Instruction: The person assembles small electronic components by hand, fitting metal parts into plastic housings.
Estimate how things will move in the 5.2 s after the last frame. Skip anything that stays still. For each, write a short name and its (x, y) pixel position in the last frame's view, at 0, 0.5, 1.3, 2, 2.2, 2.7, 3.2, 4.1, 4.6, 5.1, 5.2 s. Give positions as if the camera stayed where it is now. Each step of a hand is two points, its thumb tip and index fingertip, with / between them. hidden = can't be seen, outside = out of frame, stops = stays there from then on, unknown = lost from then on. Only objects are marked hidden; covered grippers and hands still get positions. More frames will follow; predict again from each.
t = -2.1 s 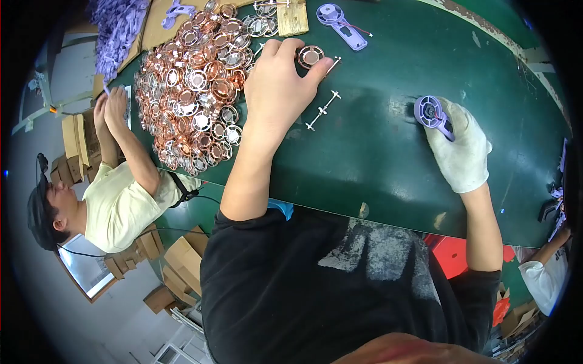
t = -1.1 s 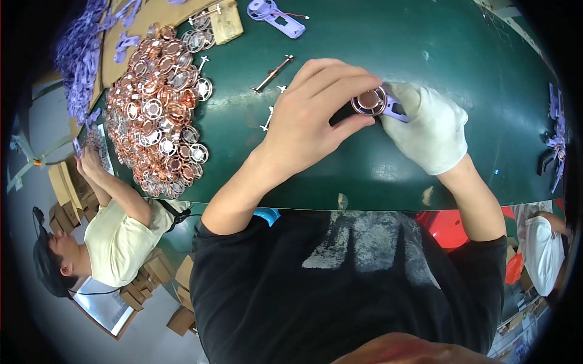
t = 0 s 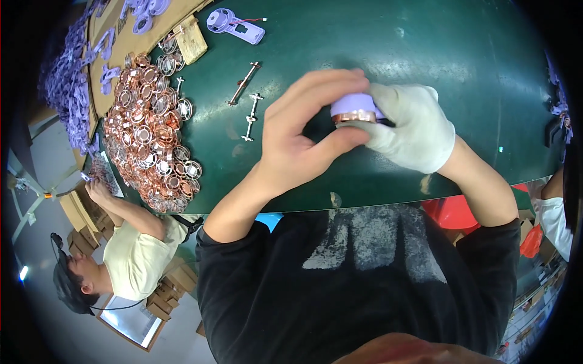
purple fan housing: (357, 104) outside hidden hidden hidden hidden hidden hidden hidden hidden hidden
rose-gold fan grille: (354, 117) outside hidden hidden hidden hidden hidden hidden hidden hidden hidden
purple fan housing: (234, 25) (265, 42) (334, 90) (364, 89) (365, 91) (364, 102) (359, 101) (364, 73) (367, 100) (368, 108) (369, 111)
rose-gold fan grille: hidden hidden hidden (210, 95) (242, 81) (342, 96) (332, 114) (321, 113) (343, 101) (346, 103) (345, 106)
left hand: (365, 139)/(356, 81) outside (333, 108)/(324, 83) (218, 97)/(203, 89) (241, 87)/(233, 68) (326, 92)/(324, 82) (325, 107)/(330, 85) (319, 111)/(304, 99) (348, 121)/(339, 76) (356, 124)/(341, 78) (355, 125)/(343, 80)
right hand: (345, 124)/(361, 108) (367, 80)/(372, 35) (367, 91)/(340, 67) (369, 96)/(358, 74) (371, 96)/(363, 74) (368, 103)/(367, 88) (366, 105)/(364, 86) (370, 83)/(371, 58) (371, 100)/(370, 81) (365, 112)/(368, 92) (361, 124)/(363, 103)

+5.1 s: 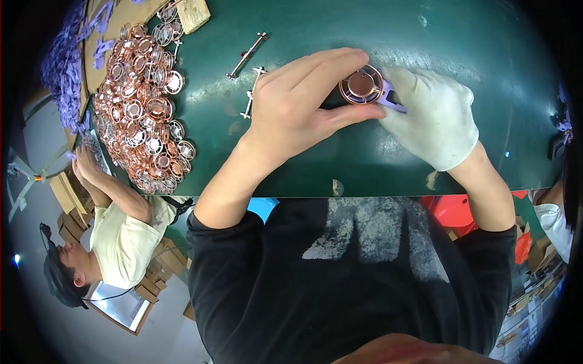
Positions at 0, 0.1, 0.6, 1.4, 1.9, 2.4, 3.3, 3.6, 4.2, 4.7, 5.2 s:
purple fan housing: (383, 94) (386, 96) (371, 104) hidden hidden hidden hidden hidden hidden hidden hidden
rose-gold fan grille: (362, 85) (360, 88) (367, 114) hidden hidden hidden hidden hidden hidden hidden hidden
purple fan housing: hidden hidden hidden outside (381, 78) (385, 70) (384, 92) (385, 90) (367, 91) outside hidden
rose-gold fan grille: hidden hidden hidden hidden hidden (208, 81) (359, 84) (361, 80) (363, 104) hidden hidden
left hand: (369, 109)/(360, 57) (368, 110)/(362, 59) (373, 123)/(383, 82) outside (250, 69)/(228, 54) (220, 89)/(201, 87) (352, 110)/(366, 94) (361, 102)/(358, 72) (372, 115)/(373, 71) outside outside
right hand: (378, 97)/(384, 77) (375, 109)/(378, 87) (357, 118)/(367, 92) (373, 67)/(367, 39) (382, 87)/(374, 58) (385, 80)/(379, 53) (373, 87)/(368, 66) (375, 87)/(374, 65) (353, 115)/(360, 94) (384, 57)/(396, 16) (380, 55)/(378, 21)

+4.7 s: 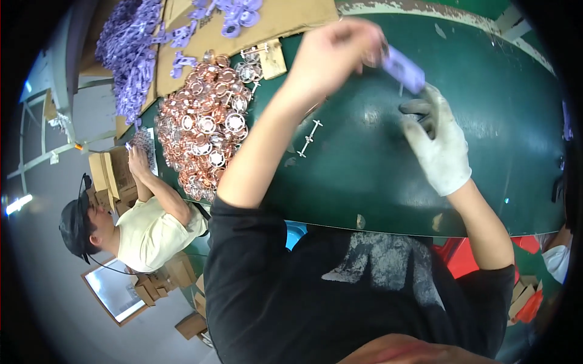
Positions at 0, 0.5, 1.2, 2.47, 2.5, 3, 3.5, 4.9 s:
purple fan housing: hidden (242, 12) (388, 152) (403, 140) (402, 140) (404, 152) (406, 152) hidden
rose-gold fan grille: hidden hidden hidden (253, 154) (257, 155) (388, 145) (389, 142) hidden
left hand: (374, 39)/(378, 36) (257, 17)/(236, 11) (357, 153)/(356, 136) (257, 133)/(264, 112) (256, 132)/(277, 113) (393, 124)/(405, 113) (381, 166)/(389, 119) (246, 13)/(225, 9)
right hand: (405, 122)/(417, 87) (403, 119)/(404, 91) (395, 156)/(390, 128) (398, 150)/(400, 131) (397, 150)/(399, 131) (393, 152)/(392, 133) (397, 150)/(396, 133) (406, 120)/(407, 93)

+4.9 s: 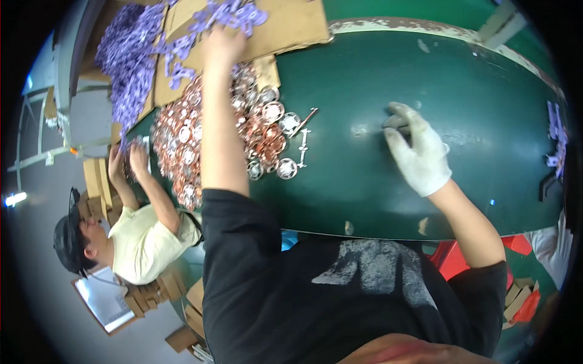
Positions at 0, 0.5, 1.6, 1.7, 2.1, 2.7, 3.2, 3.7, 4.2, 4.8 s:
purple fan housing: hidden (279, 64) (369, 142) (377, 138) (379, 142) (388, 155) (392, 160) (378, 158) hidden hidden
rose-gold fan grille: (287, 168) (287, 168) (297, 162) (301, 162) (308, 155) (365, 144) (371, 154) (374, 161) hidden hidden
left hand: (247, 30)/(227, 24) (271, 32)/(265, 24) (311, 174)/(300, 162) (312, 171)/(303, 162) (307, 144)/(303, 144) (374, 159)/(369, 126) (374, 177)/(385, 139) (379, 170)/(385, 143) outside (262, 22)/(268, 23)
right hand: (392, 132)/(393, 107) (392, 141)/(395, 106) (381, 147)/(381, 128) (384, 146)/(389, 124) (382, 150)/(387, 130) (389, 155)/(386, 139) (386, 161)/(387, 144) (368, 174)/(382, 162) (393, 132)/(395, 107) (392, 138)/(394, 111)

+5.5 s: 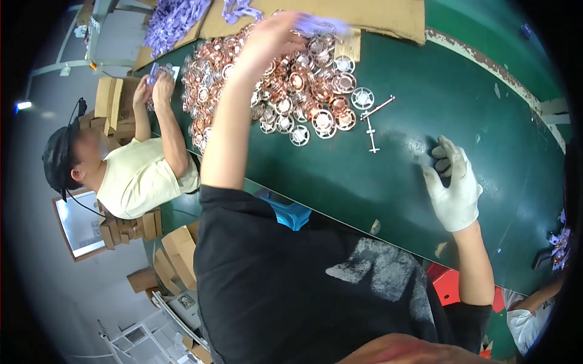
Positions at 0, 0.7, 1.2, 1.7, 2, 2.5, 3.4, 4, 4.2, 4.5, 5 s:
purple fan housing: hidden hidden (434, 152) (442, 164) (429, 168) (430, 183) (439, 151) hidden hidden hidden hidden
rose-gold fan grille: hidden hidden hidden (323, 122) (409, 166) (421, 170) hidden hidden hidden hidden hidden
purple fan housing: hidden hidden hidden hidden hidden hidden hidden (397, 1) (459, 74) (424, 182) (428, 180)
rose-gold fan grille: hidden hidden hidden hidden hidden hidden hidden hidden hidden (326, 129) (350, 145)
left hand: (288, 16)/(295, 20) outside (432, 150)/(425, 124) (339, 128)/(323, 105) (409, 187)/(419, 146) (422, 194)/(433, 153) (435, 136)/(440, 125) outside (454, 62)/(451, 43) (384, 171)/(387, 147) (359, 161)/(356, 126)
right hand: (424, 172)/(437, 137) (430, 166)/(435, 145) (423, 175)/(445, 136) (431, 167)/(441, 144) (424, 176)/(431, 164) (420, 190)/(428, 172) (428, 163)/(438, 143) (445, 149)/(452, 128) (449, 156)/(468, 122) (413, 195)/(418, 172) (418, 186)/(424, 166)

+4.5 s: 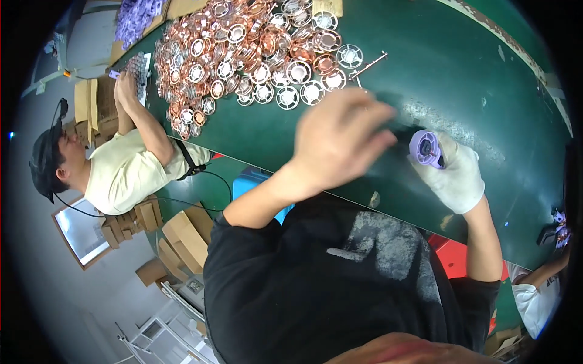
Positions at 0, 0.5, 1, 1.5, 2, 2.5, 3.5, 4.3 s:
purple fan housing: (426, 149) (430, 147) (435, 157) (437, 142) (450, 112) hidden hidden hidden
rose-gold fan grille: (312, 93) (341, 108) (432, 143) (434, 149) hidden hidden hidden hidden
rose-gold fan grille: hidden hidden hidden hidden hidden hidden (332, 101) (383, 133)
left hand: (381, 137)/(384, 110) (353, 127)/(346, 87) (413, 154)/(430, 124) (415, 154)/(430, 126) (444, 92)/(446, 80) outside (340, 115)/(329, 102) (397, 153)/(388, 109)
right hand: (414, 164)/(418, 138) (419, 153)/(425, 132) (428, 150)/(432, 137) (420, 154)/(421, 146) (435, 127)/(451, 103) (451, 115)/(460, 91) (427, 134)/(436, 119) (424, 145)/(427, 124)

